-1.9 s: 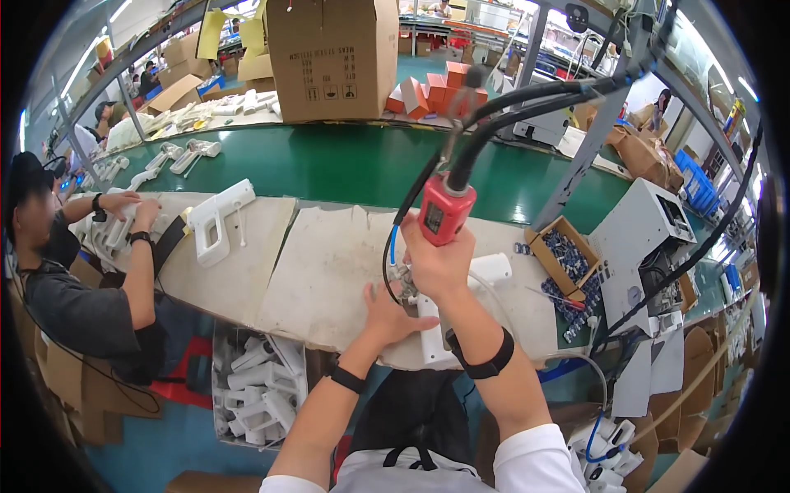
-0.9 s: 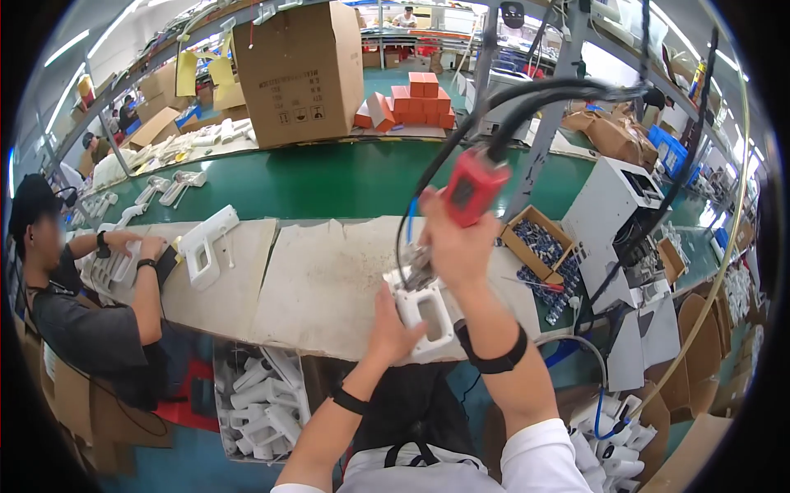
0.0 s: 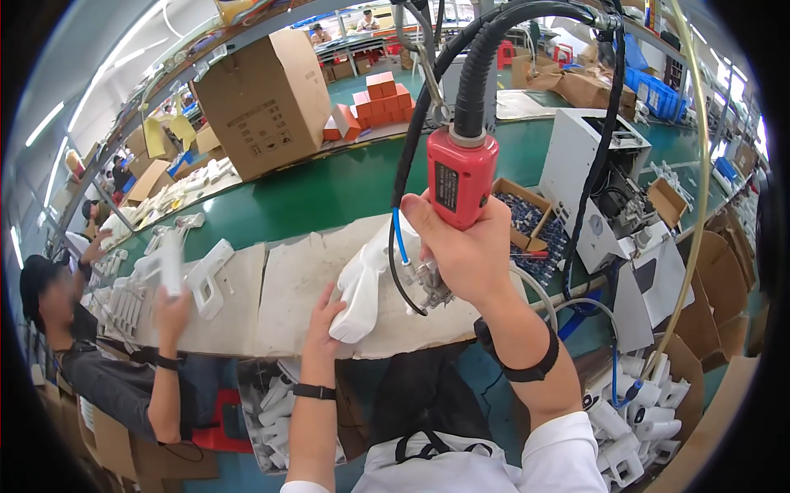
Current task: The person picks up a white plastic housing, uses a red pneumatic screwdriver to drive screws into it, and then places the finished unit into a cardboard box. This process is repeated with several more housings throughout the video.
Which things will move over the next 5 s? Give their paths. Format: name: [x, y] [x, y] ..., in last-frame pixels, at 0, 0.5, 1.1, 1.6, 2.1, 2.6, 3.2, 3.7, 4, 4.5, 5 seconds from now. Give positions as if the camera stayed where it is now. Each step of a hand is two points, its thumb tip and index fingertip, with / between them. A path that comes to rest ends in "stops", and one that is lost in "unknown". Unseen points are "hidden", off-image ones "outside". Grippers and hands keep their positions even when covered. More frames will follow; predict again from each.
red pneumatic screwdriver: [458, 195] [438, 218] [406, 239] [386, 229] [420, 200] [398, 192] [405, 202] [407, 211] [400, 208] [416, 196] [407, 199]
white plastic gun-shaped housing: [368, 274] [380, 276] [379, 278] [368, 280] [381, 277] [376, 287] stops
left hand: [344, 306]/[334, 286] [381, 298]/[352, 271] [384, 299]/[357, 272] [387, 296]/[366, 270] [387, 303]/[357, 279] [401, 301]/[386, 288] [387, 295]/[377, 304] [389, 302]/[377, 306] [387, 301]/[377, 307] [388, 301]/[378, 304] [393, 288]/[381, 283]
right hand: [409, 200]/[418, 210] [382, 219]/[390, 221] [357, 237]/[366, 241] [320, 242]/[327, 245] [354, 208]/[353, 210] [397, 177]/[347, 187] [352, 198]/[362, 207] [349, 206]/[360, 214] [345, 206]/[357, 213] [355, 193]/[367, 197] [384, 193]/[353, 198]

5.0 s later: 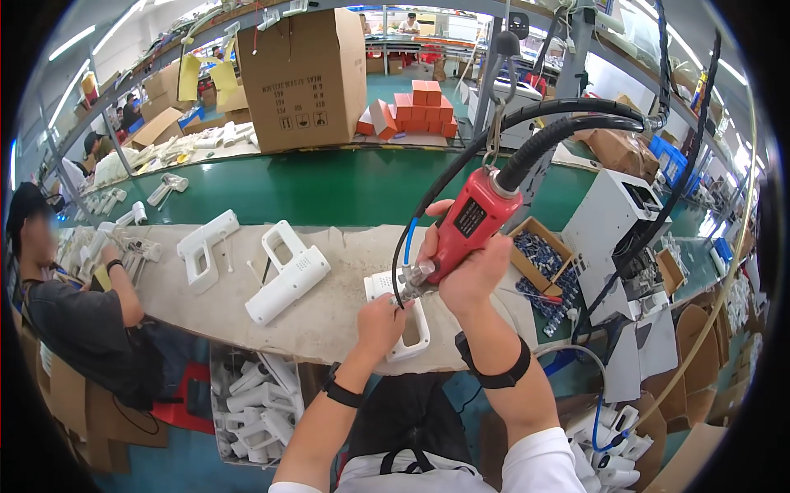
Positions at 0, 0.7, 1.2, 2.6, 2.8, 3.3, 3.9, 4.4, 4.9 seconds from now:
red pneumatic screwdriver: [467, 224] [447, 222] [499, 206] [473, 213] stops
white plastic gun-shaped housing: [401, 298] [399, 301] [400, 297] [414, 359] [429, 369] [369, 403] [282, 350] [319, 350] [418, 405]
left hand: [416, 306]/[402, 298] [407, 322]/[388, 315] [399, 319]/[380, 315] [390, 395]/[386, 362] [401, 403]/[402, 369] [344, 421]/[347, 373] [274, 385]/[283, 388] [301, 402]/[301, 388] [392, 427]/[390, 410]
right hand: [490, 227]/[435, 216] [413, 217]/[418, 224] [460, 193]/[462, 214] [409, 361]/[392, 355] [432, 380]/[408, 372] [478, 386]/[463, 385] [675, 224]/[667, 217] [677, 278]/[671, 261] [428, 476]/[430, 430]

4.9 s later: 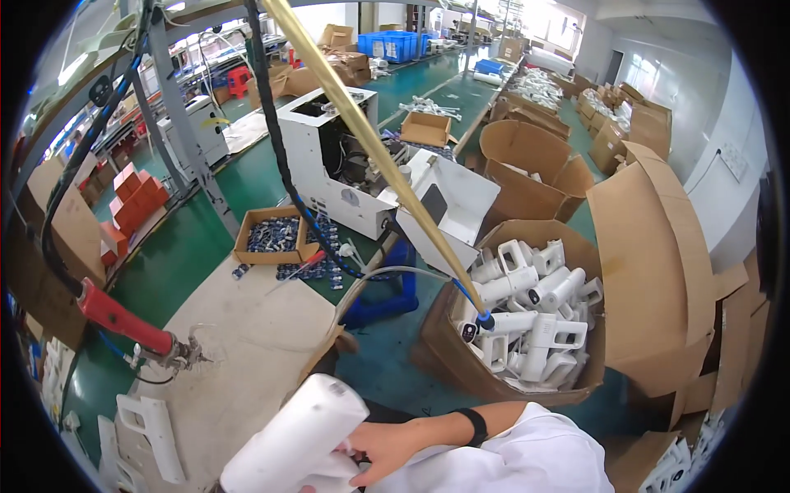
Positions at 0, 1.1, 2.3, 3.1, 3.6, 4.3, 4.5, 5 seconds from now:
red pneumatic screwdriver: [126, 323] [126, 323] [177, 285] [157, 283] [159, 284] [161, 302] [118, 291] [137, 309]
white plastic gun-shaped housing: [156, 434] [156, 434] [211, 394] [227, 394] [225, 393] [228, 392] [235, 381] [241, 376]
left hand: [312, 468]/[298, 458] [187, 453]/[149, 447] [270, 400]/[242, 359] [260, 363]/[242, 368] [257, 359]/[235, 355] [239, 406]/[204, 382] [251, 396]/[217, 382] [259, 388]/[226, 378]
right hand: [359, 488]/[321, 455] [419, 449]/[400, 437] [189, 296]/[190, 276] [159, 294]/[163, 291] [161, 291]/[166, 288] [163, 308]/[169, 304] [124, 297]/[131, 292] [137, 314]/[147, 312]

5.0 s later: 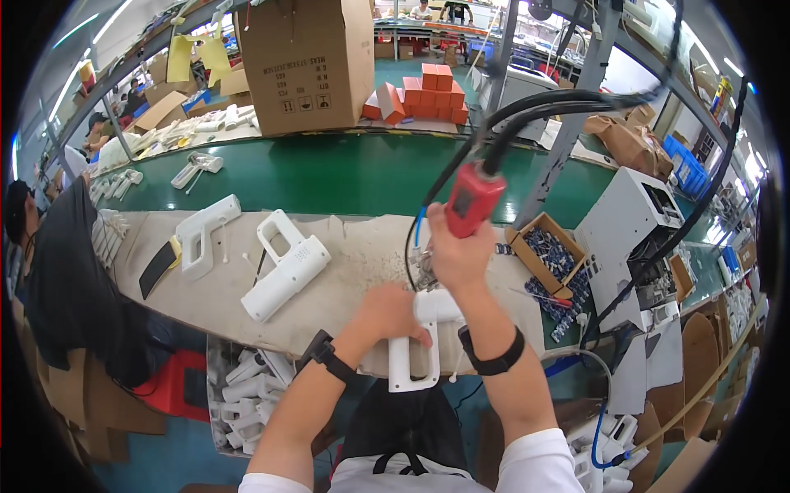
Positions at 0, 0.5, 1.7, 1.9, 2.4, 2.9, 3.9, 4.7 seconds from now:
red pneumatic screwdriver: [468, 212] [514, 211] [427, 201] [415, 210] [427, 221] [469, 209] [536, 242] [465, 243]
white plastic gun-shaped housing: [422, 318] [426, 310] [430, 311] [432, 308] [428, 305] [431, 310] [423, 267] [410, 275]
left hand: [429, 342]/[405, 305] [435, 326]/[414, 286] [421, 324]/[391, 288] [421, 322]/[391, 290] [423, 327]/[391, 286] [422, 325]/[386, 281] [414, 299]/[379, 262] [404, 301]/[387, 263]
right hand: [435, 203]/[441, 211] [470, 206]/[475, 212] [391, 193]/[398, 201] [384, 205]/[392, 211] [387, 217]/[393, 228] [417, 206]/[422, 217] [490, 232]/[494, 240] [417, 239]/[421, 249]

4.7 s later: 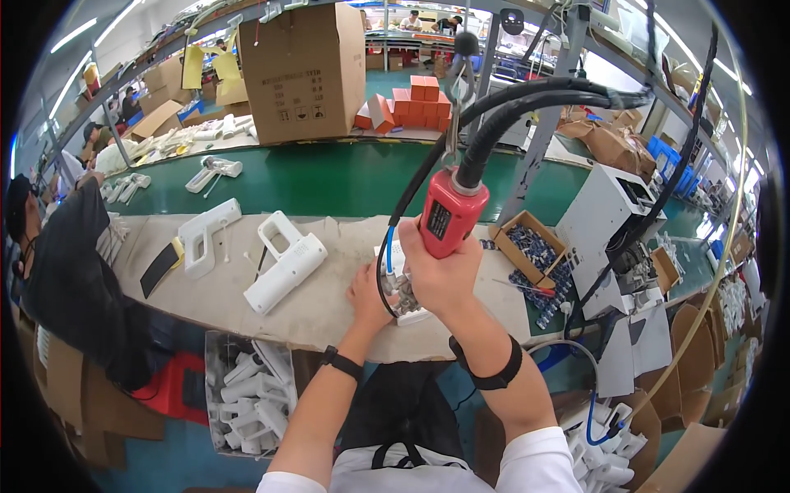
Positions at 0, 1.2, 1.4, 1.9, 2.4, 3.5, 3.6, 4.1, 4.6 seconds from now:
red pneumatic screwdriver: [447, 222] [485, 196] [493, 219] [504, 211] [504, 211] [459, 182] [457, 184] [441, 195] [442, 206]
white plastic gun-shaped housing: [402, 271] [399, 272] [364, 294] [404, 383] [582, 477] hidden hidden hidden hidden
white plastic gun-shaped housing: [285, 266] [285, 266] [285, 266] [285, 266] [275, 261] [351, 308] stops
left hand: [397, 295]/[381, 260] [389, 295]/[363, 260] [342, 329]/[312, 287] [294, 366]/[268, 314] [275, 305]/[255, 273] [405, 321]/[392, 296] [402, 319]/[389, 295] [402, 319]/[386, 308] [405, 316]/[392, 293]
right hand: [407, 221]/[411, 231] [437, 204]/[447, 200] [480, 247]/[510, 226] [457, 404]/[450, 384] outside/[592, 491] [441, 184]/[459, 168] [435, 188]/[449, 175] [414, 192]/[416, 199] [412, 200]/[417, 208]

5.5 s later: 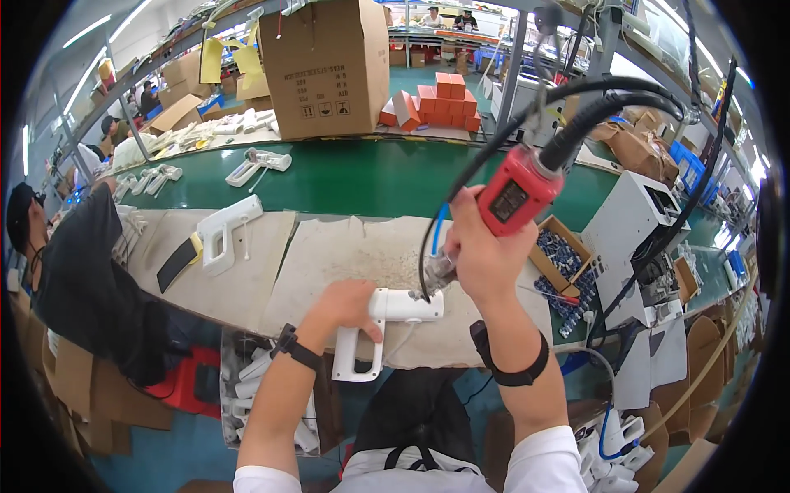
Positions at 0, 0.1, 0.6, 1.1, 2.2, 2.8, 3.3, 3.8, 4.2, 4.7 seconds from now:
red pneumatic screwdriver: [507, 206] [480, 195] [485, 177] [461, 192] [494, 198] [417, 192] [440, 197] [417, 218] [444, 211] [524, 215]
white plastic gun-shaped housing: [380, 316] [385, 314] [425, 300] [429, 301] [424, 303] [432, 305] [434, 301] [432, 301] [435, 302] [426, 274]
left hand: [378, 339]/[367, 296] [380, 337]/[372, 298] [432, 321]/[410, 286] [435, 323]/[410, 296] [414, 321]/[389, 285] [421, 325]/[393, 289] [422, 318]/[390, 284] [426, 322]/[392, 282] [424, 319]/[391, 278] [429, 306]/[393, 267]
right hand: [453, 194]/[456, 200] [438, 189]/[444, 194] [455, 172]/[460, 179] [433, 186]/[439, 194] [448, 191]/[451, 200] [394, 190]/[400, 200] [407, 193]/[414, 200] [399, 212]/[404, 220] [415, 207]/[420, 216] [469, 205]/[473, 213]

